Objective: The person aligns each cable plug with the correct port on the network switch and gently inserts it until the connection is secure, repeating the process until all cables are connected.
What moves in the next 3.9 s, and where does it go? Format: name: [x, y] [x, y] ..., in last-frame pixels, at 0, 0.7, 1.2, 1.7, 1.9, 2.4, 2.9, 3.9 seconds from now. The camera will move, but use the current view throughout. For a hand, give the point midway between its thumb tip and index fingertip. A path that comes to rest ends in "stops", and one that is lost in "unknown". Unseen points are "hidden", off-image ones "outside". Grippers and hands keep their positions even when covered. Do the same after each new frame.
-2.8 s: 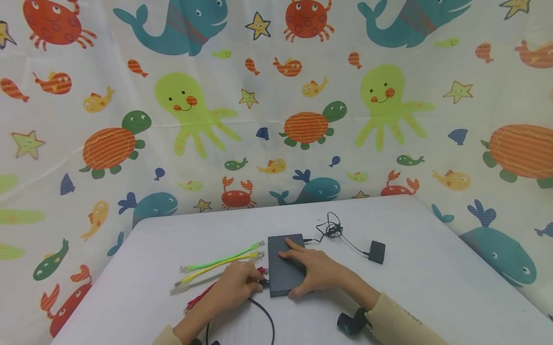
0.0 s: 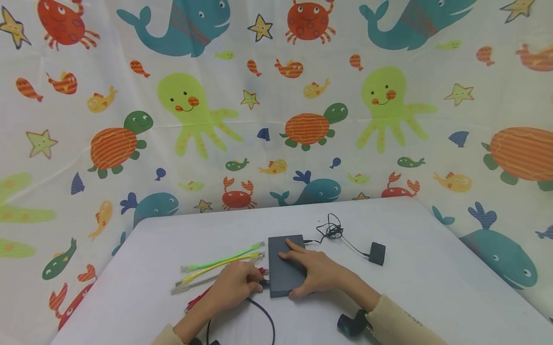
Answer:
left hand: [259, 286] [259, 287] [259, 287] [260, 286] [260, 286] [260, 287] [261, 286] [253, 273]

